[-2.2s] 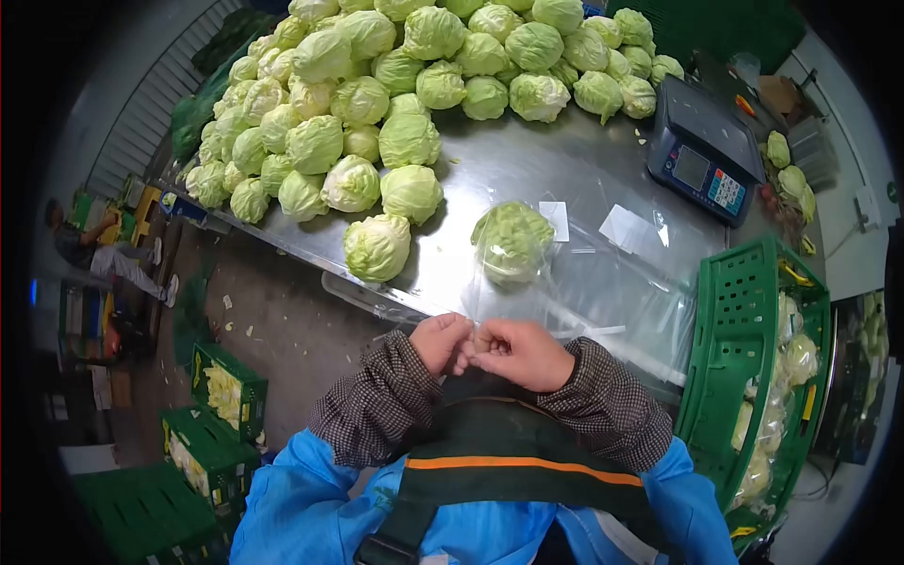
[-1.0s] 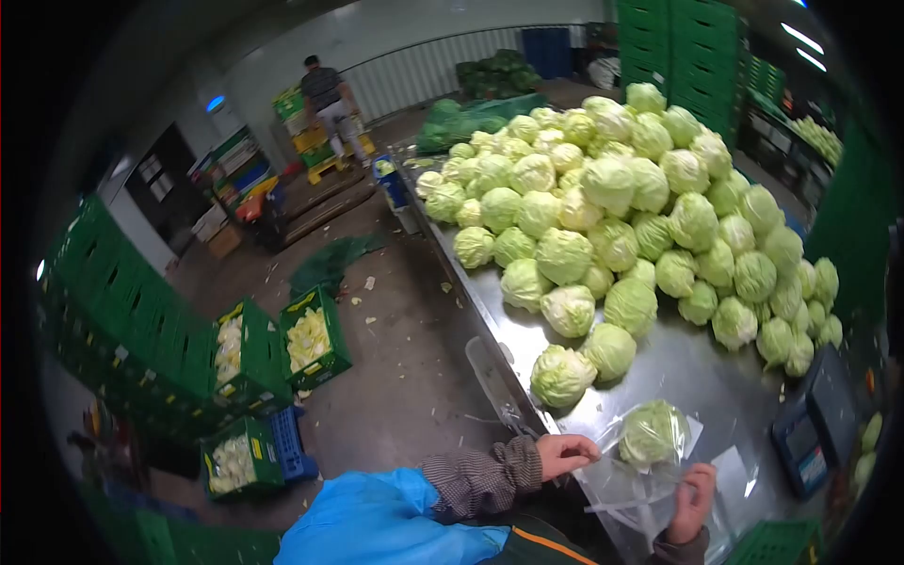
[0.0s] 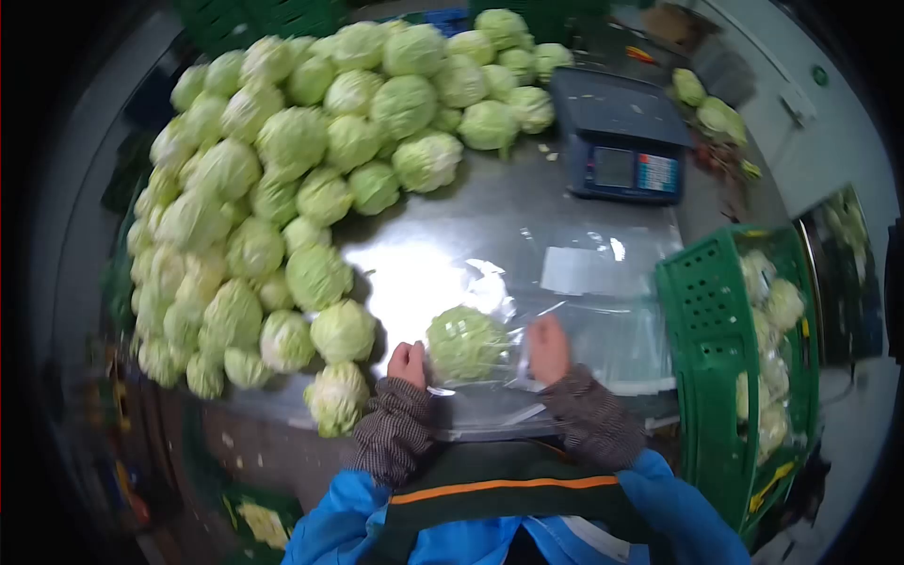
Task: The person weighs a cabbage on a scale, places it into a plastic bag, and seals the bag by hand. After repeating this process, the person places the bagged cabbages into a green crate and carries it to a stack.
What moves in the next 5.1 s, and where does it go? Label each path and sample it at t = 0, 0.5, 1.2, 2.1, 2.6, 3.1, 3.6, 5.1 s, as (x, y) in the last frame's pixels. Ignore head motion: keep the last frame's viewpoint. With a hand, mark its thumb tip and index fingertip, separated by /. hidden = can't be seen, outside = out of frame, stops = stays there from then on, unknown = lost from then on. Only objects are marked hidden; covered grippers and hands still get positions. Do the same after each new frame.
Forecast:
cabbage in a clear plastic bag: (468, 346) (518, 306) (755, 305) hidden hidden hidden hidden hidden
small pale cabbage: (343, 332) (343, 332) (343, 332) (348, 330) (387, 312) (603, 100) (622, 94) (593, 105)
left hand: (419, 346)/(418, 362) (451, 282)/(464, 287) (783, 278)/(747, 277) (324, 326)/(310, 329) (337, 309)/(347, 304) (439, 330)/(433, 317) (529, 286)/(511, 252) (498, 390)/(496, 374)
right hand: (532, 327)/(533, 328) (588, 289)/(583, 287) (755, 316)/(736, 324) (480, 329)/(483, 295) (375, 324)/(386, 280) (601, 91)/(628, 86) (613, 78)/(608, 84) (611, 82)/(599, 92)

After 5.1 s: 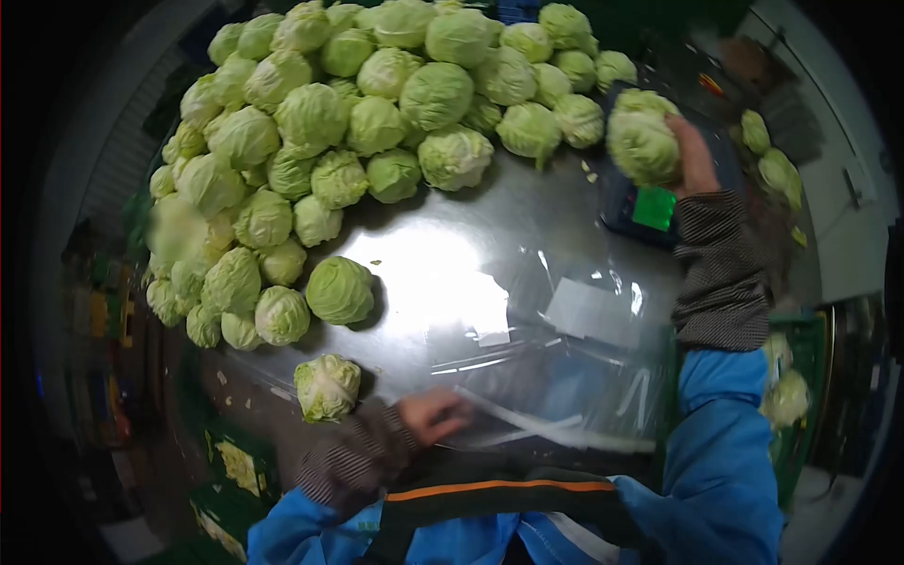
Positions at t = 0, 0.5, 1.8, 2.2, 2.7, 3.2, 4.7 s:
small pale cabbage: (644, 137) (573, 402) (500, 373) (499, 379) (457, 339) stops
light green cabbage: (339, 178) (339, 178) (339, 178) (339, 178) (339, 178) (339, 178) (567, 443)
clear plastic bag: (508, 381) (499, 363) (481, 369) (466, 358) (444, 384) (445, 371) (481, 410)
left hand: (462, 424)/(464, 409) (497, 401)/(497, 383) (501, 423)/(502, 414) (446, 387)/(449, 387) (377, 307)/(391, 310) (501, 416)/(506, 407) (496, 416)/(496, 416)
right hand: (669, 118)/(654, 124) (608, 400)/(587, 375) (505, 412)/(538, 374) (520, 379)/(529, 378) (534, 389)/(530, 402) (326, 236)/(357, 188) (546, 487)/(608, 468)

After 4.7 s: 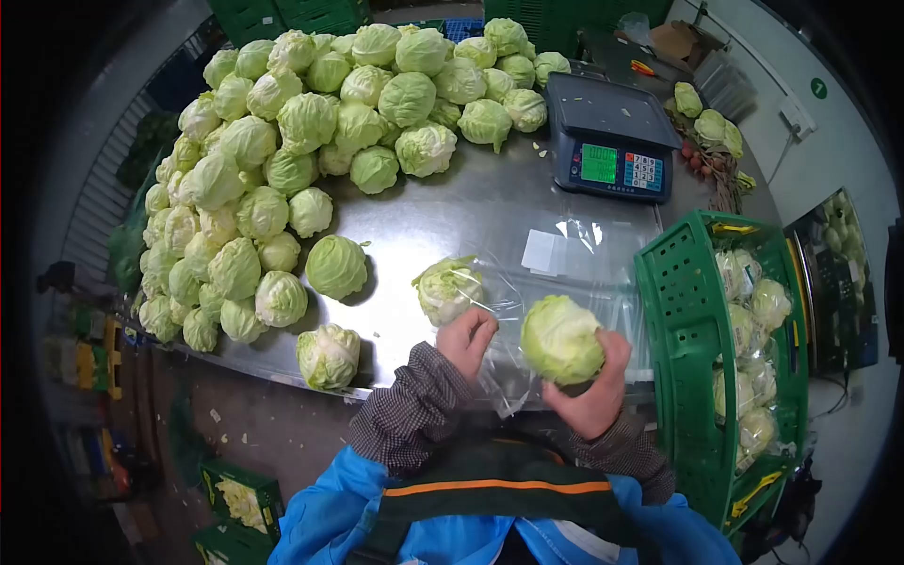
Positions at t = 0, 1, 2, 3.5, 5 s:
light green cabbage: (562, 339) (518, 347) (499, 353) (488, 365) (505, 361)
clear plastic bag: (477, 322) (459, 325) (476, 310) (457, 337) (469, 339)
left hand: (492, 325)/(491, 328) (499, 308)/(491, 306) (484, 353)/(486, 348) (478, 381)/(472, 370) (482, 426)/(483, 417)
right hand: (554, 381)/(604, 330) (520, 382)/(553, 337) (539, 369)/(512, 352) (533, 366)/(497, 365) (515, 363)/(528, 343)

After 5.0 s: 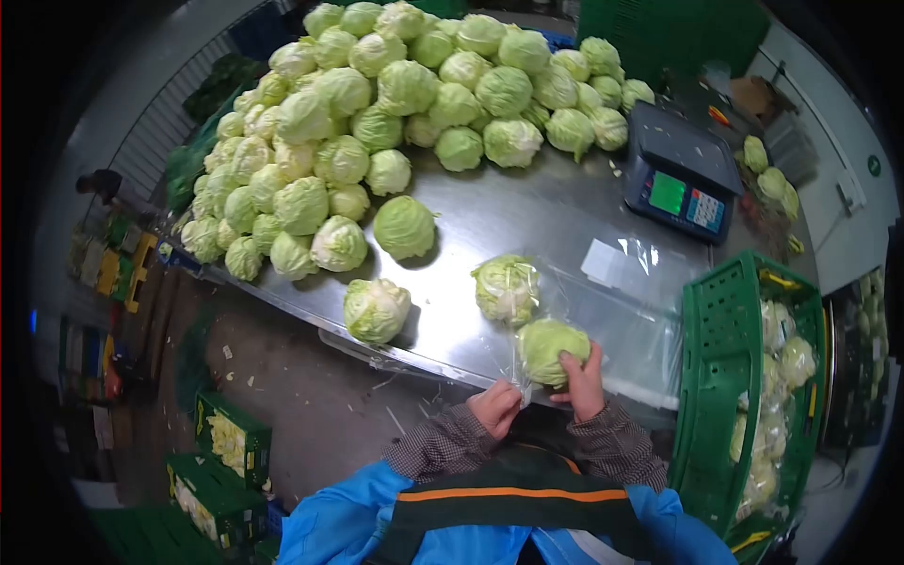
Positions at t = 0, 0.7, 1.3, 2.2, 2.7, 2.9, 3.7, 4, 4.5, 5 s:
small pale cabbage: (507, 288) (507, 288) (523, 235) (530, 294) stops
light green cabbage: (552, 350) (544, 356) (507, 261) (539, 358) stops
clear plastic bag: (525, 319) (523, 327) (522, 252) (525, 349) (538, 353) (542, 349) (549, 355) (545, 356) (541, 350) (551, 350)
left hand: (516, 408)/(520, 398) (505, 395)/(496, 397) (453, 220)/(457, 233) (453, 397)/(453, 409) (485, 400)/(483, 411) (488, 395)/(489, 411) (502, 399)/(496, 413) (493, 399)/(487, 417) (490, 391)/(487, 408) (500, 409)/(517, 398)
right hand: (564, 351)/(577, 338) (583, 353)/(596, 344) (589, 216)/(589, 240) (571, 405)/(583, 417) (586, 406)/(603, 410) (517, 437)/(538, 428) (515, 460)/(510, 448) (510, 439)/(512, 430) (570, 464)/(575, 457) (601, 418)/(606, 401)

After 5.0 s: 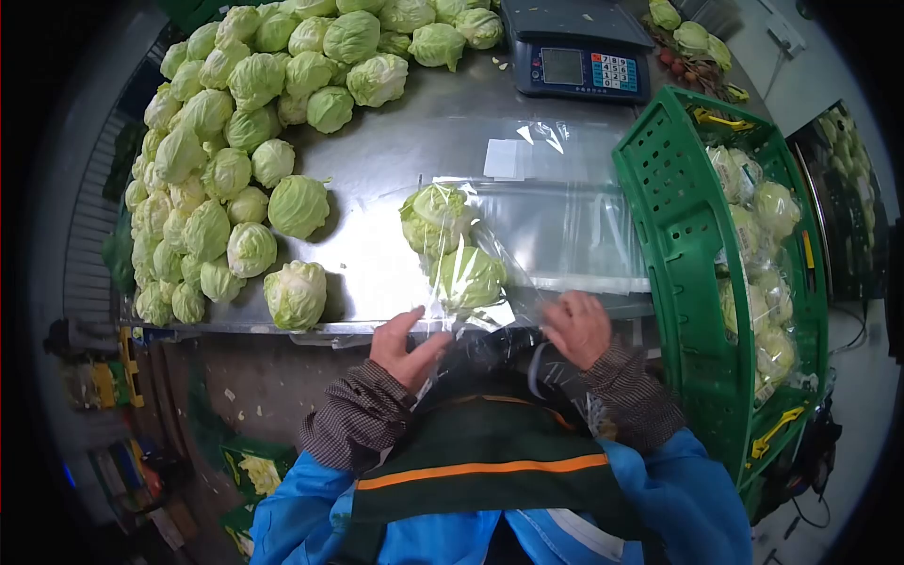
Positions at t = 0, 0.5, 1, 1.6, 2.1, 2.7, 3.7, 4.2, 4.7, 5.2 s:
small pale cabbage: (436, 219) (436, 219) (441, 269) (402, 169) (420, 194) (385, 201) (731, 285) hidden hidden hidden
light green cabbage: (468, 280) (467, 276) (417, 221) (414, 190) (434, 243) (396, 248) (755, 262) hidden hidden hidden
round green cabbage: (298, 206) (298, 206) (298, 206) (298, 206) (298, 206) (298, 206) (298, 206) (298, 206) (298, 206) (374, 172)
clear plastic bag: (460, 268) (450, 258) (382, 215) (382, 164) (412, 211) (390, 213) (786, 269) hidden hidden hidden
left hand: (429, 351)/(438, 334) (408, 329)/(405, 323) (300, 201)/(302, 205) (313, 187)/(318, 193) (363, 228)/(370, 239) (398, 233)/(390, 221) (773, 201)/(761, 187) (750, 185)/(745, 165) (251, 195)/(256, 199) (293, 149)/(307, 148)
right hand: (553, 326)/(548, 305) (526, 301)/(529, 301) (448, 125)/(450, 135) (461, 129)/(461, 150) (449, 196)/(453, 208) (404, 197)/(410, 199) (827, 254)/(788, 261) (748, 206)/(741, 224) (300, 191)/(306, 127) (369, 137)/(379, 143)

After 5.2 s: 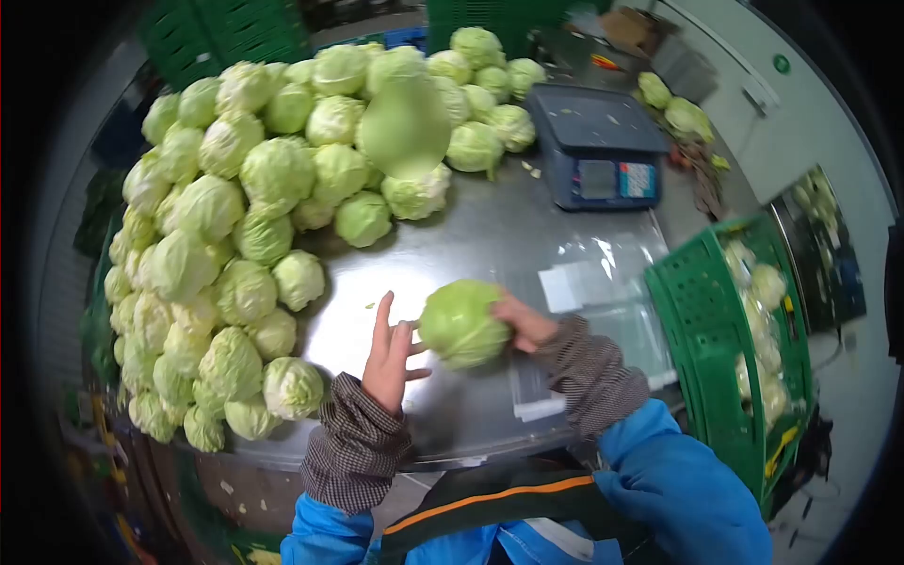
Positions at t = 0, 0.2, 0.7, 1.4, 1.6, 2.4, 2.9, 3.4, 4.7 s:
round green cabbage: (465, 323) (619, 353) (631, 427) (567, 378) (538, 359) (508, 367) (514, 402) stops
clear plastic bag: hidden hidden (555, 340) (545, 366) (510, 355) (533, 373) (535, 404) (537, 414) (526, 441)
left hand: (401, 318)/(393, 300) (538, 349)/(536, 344) (577, 370)/(570, 366) (581, 395)/(579, 393) (528, 359)/(525, 356) (481, 353)/(472, 335) (438, 457)/(455, 447) (546, 457)/(546, 465) (503, 475)/(509, 487)
right hand: (488, 305)/(468, 291) (665, 336)/(620, 324) (675, 417)/(644, 403) (586, 350)/(587, 355) (549, 336)/(558, 326) (580, 350)/(580, 355) (600, 443)/(604, 453) (590, 485)/(597, 476) (543, 525)/(541, 515)

